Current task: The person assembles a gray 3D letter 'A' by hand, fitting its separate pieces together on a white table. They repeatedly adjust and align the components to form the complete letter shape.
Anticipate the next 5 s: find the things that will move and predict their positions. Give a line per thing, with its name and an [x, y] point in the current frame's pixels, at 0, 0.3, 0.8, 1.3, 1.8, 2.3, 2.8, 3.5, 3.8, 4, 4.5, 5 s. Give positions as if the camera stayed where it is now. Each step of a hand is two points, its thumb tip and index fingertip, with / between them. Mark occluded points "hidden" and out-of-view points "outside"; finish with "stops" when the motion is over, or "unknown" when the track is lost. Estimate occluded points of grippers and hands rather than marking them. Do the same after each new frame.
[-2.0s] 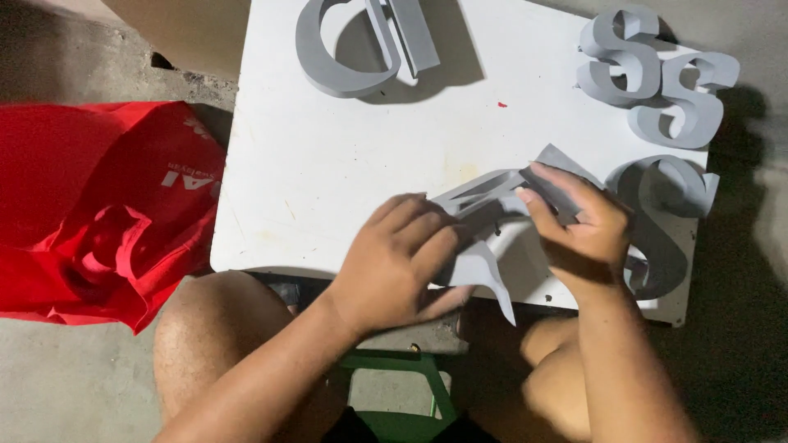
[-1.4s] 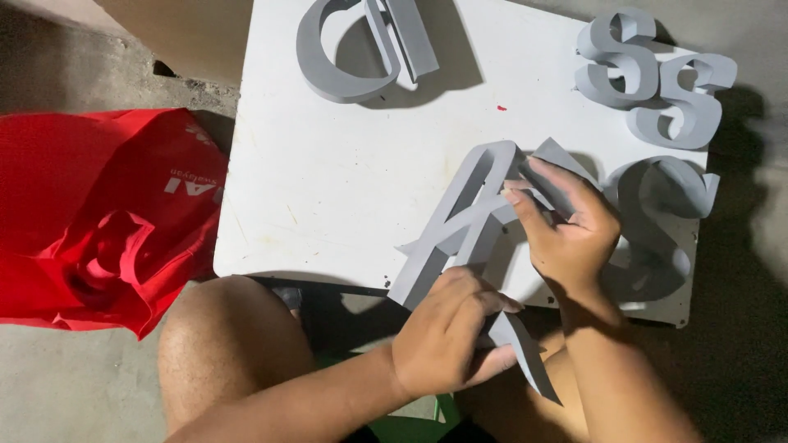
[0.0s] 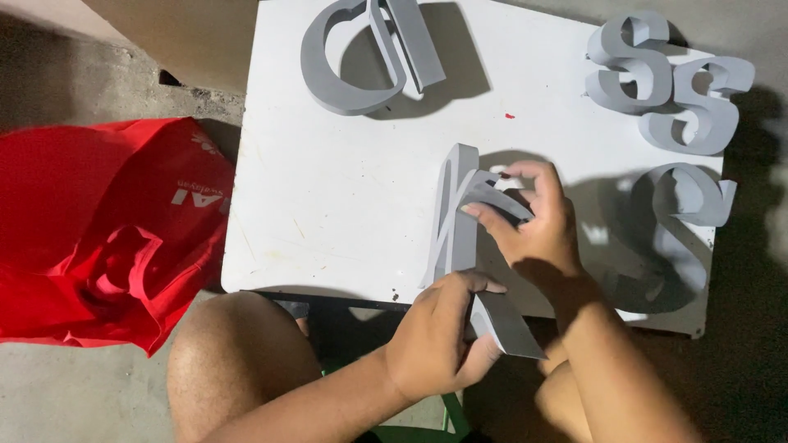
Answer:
gray 3D script letter A: [458, 246] [459, 249] [461, 247] [458, 249] [476, 255] [488, 260] [492, 266] [504, 263] [505, 263] [500, 261] stops
folded gray sandpaper: [496, 199] [504, 191] [498, 201] [517, 183] [501, 200] [493, 205] [518, 201] [496, 207] [503, 205] [517, 193] [504, 205] [519, 189]
left hand: [499, 334]/[494, 287] [502, 335]/[497, 294] [492, 344]/[521, 344] [467, 342]/[511, 329] [503, 348]/[516, 333] [512, 350]/[522, 339] [518, 357]/[527, 350] [515, 357]/[516, 349] [520, 355]/[530, 341] [521, 353]/[529, 343] [526, 352]/[536, 337] [521, 346]/[531, 329]
right hand: [470, 209]/[504, 177] [477, 191]/[497, 148] [475, 210]/[491, 164] [490, 190]/[538, 117] [472, 211]/[491, 145] [472, 216]/[480, 159] [488, 206]/[513, 151] [466, 219]/[486, 149] [475, 215]/[503, 141] [483, 199]/[531, 129] [476, 217]/[503, 143] [487, 197]/[517, 129]

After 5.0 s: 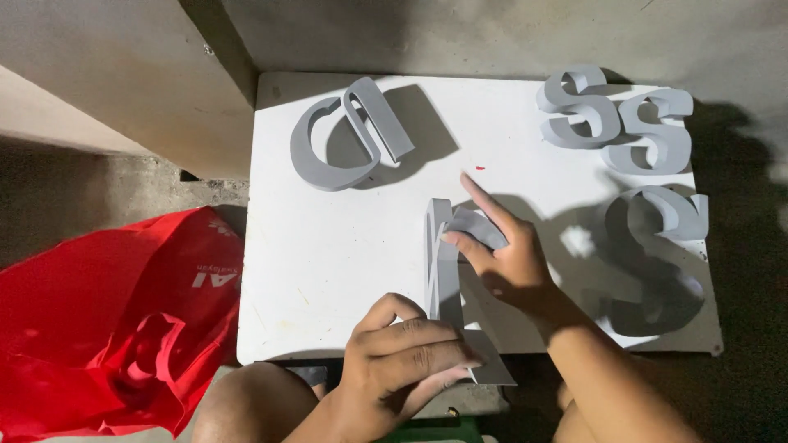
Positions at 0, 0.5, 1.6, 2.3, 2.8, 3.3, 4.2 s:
folded gray sandpaper: [475, 228] [478, 231] [473, 231] [457, 240] [470, 229] [481, 222] [470, 245]
left hand: [472, 369]/[479, 352] [477, 371]/[482, 352] [468, 362]/[473, 346] [470, 361]/[477, 345] [472, 361]/[479, 344] [471, 360]/[480, 344] [488, 376]/[473, 323]
right hand: [448, 238]/[463, 177] [453, 243]/[470, 172] [456, 234]/[470, 188] [437, 246]/[452, 192] [446, 234]/[464, 177] [456, 237]/[486, 212] [449, 258]/[457, 244]

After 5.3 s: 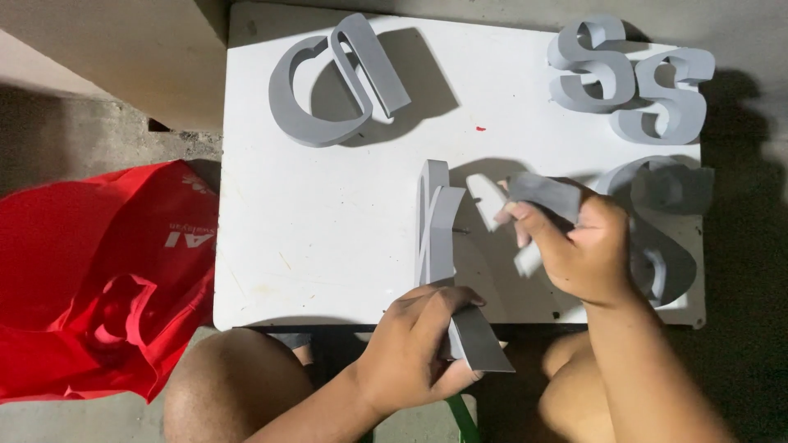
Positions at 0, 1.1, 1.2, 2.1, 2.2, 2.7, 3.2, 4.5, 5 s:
folded gray sandpaper: [544, 196] [474, 204] [466, 205] [469, 202] [460, 203] [460, 206] [477, 207] [466, 215] [460, 210]
left hand: [484, 353]/[474, 302] [482, 344]/[461, 304] [485, 340]/[464, 304] [476, 338]/[450, 299] [482, 338]/[453, 298] [474, 353]/[469, 290] [475, 343]/[487, 329] [461, 362]/[474, 345] [469, 350]/[482, 339]
right hand: [517, 207]/[509, 194] [446, 224]/[485, 130] [437, 222]/[479, 129] [441, 220]/[491, 124] [427, 219]/[483, 124] [428, 224]/[476, 133] [445, 225]/[483, 134] [438, 231]/[474, 147] [427, 230]/[460, 143]

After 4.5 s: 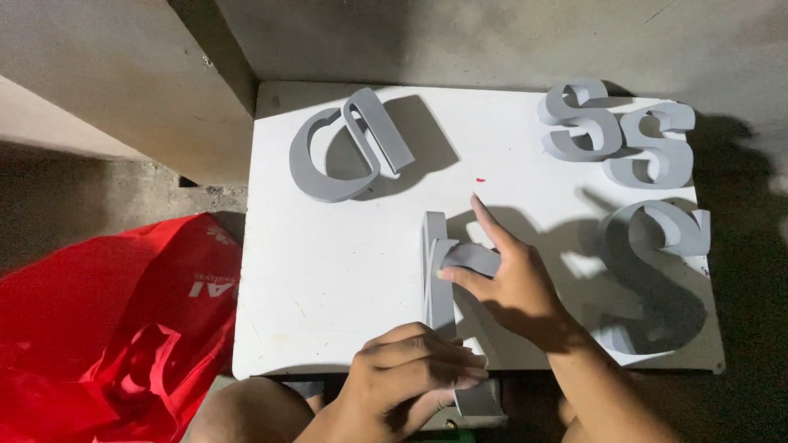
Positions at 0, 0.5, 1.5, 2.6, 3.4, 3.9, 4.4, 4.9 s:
folded gray sandpaper: [470, 258] [465, 254] [513, 243] [475, 240] [466, 253] [471, 247] [469, 239] [461, 248]
left hand: [462, 396]/[475, 382] [470, 386]/[483, 376] [459, 382]/[467, 370] [462, 379]/[473, 369] [460, 374]/[472, 367] stops
right hand: [445, 274]/[476, 197] [435, 273]/[463, 194] [489, 256]/[503, 193] [445, 243]/[488, 261] [440, 263]/[492, 266] [445, 265]/[492, 262] [440, 244]/[487, 258] [436, 259]/[492, 265]

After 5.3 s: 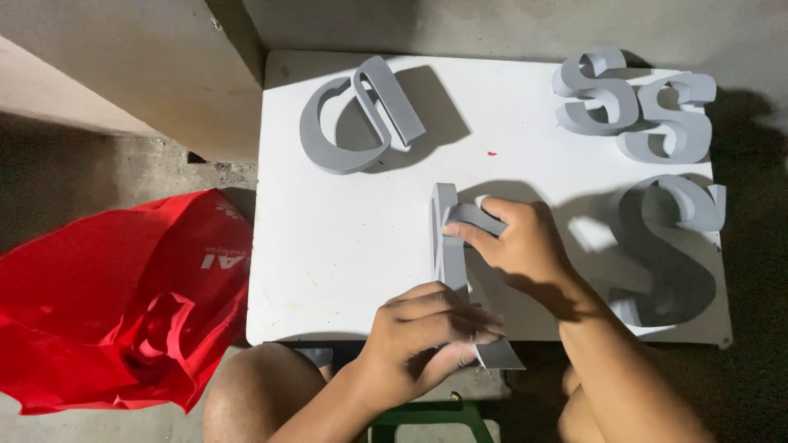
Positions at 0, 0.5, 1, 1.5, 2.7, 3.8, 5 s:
gray 3D script letter A: [452, 267] [449, 265] [450, 267] [458, 271] [458, 273] [433, 242] [443, 256]
folded gray sandpaper: [475, 219] [488, 210] [486, 209] [473, 219] [543, 197] [557, 185] [546, 213]
left hand: [480, 350]/[490, 339] [478, 348]/[488, 343] [481, 351]/[493, 342] [483, 355]/[491, 345] [481, 371]/[468, 319] [420, 309]/[411, 287] [488, 416]/[473, 348]
right hand: [446, 228]/[509, 235] [460, 222]/[526, 230] [458, 219]/[518, 233] [448, 227]/[504, 242] [533, 191]/[528, 188] [552, 188]/[590, 143] [492, 218]/[511, 203]

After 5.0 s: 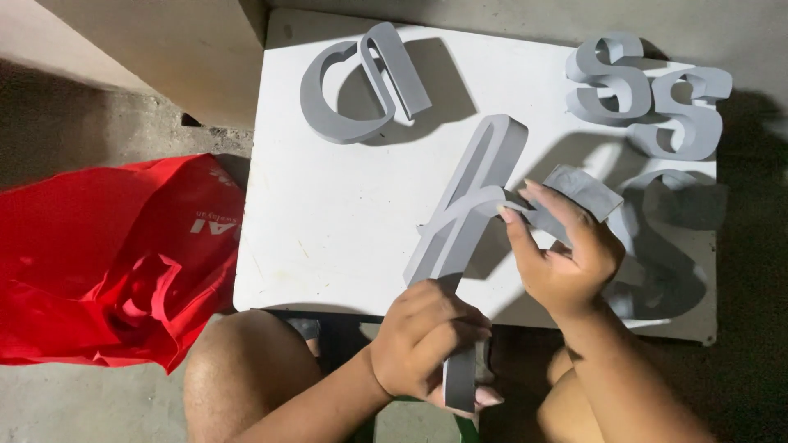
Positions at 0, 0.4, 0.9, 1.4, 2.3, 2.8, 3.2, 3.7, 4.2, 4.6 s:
gray 3D script letter A: [458, 240] [455, 258] [458, 260] [456, 223] [459, 224] [463, 217] [466, 218] [464, 215] [468, 220] [469, 218]
folded gray sandpaper: [569, 203] [543, 213] [539, 228] [625, 198] [489, 247] [485, 247] [475, 253] [498, 213] [461, 264] [464, 255]
left hand: [497, 405]/[484, 336] [479, 406]/[492, 386] [478, 397]/[428, 306] [456, 353]/[424, 268] [454, 358]/[414, 272] [472, 366]/[433, 275] [454, 360]/[428, 274] [452, 351]/[429, 269] [440, 353]/[426, 277] [446, 354]/[429, 276]
right hand: [511, 205]/[533, 189] [492, 219]/[505, 210] [492, 226]/[500, 224] [597, 204]/[580, 185] [467, 248]/[496, 253] [455, 254]/[488, 267] [453, 263]/[499, 276] [469, 219]/[478, 213] [435, 275]/[454, 282] [444, 262]/[467, 266]

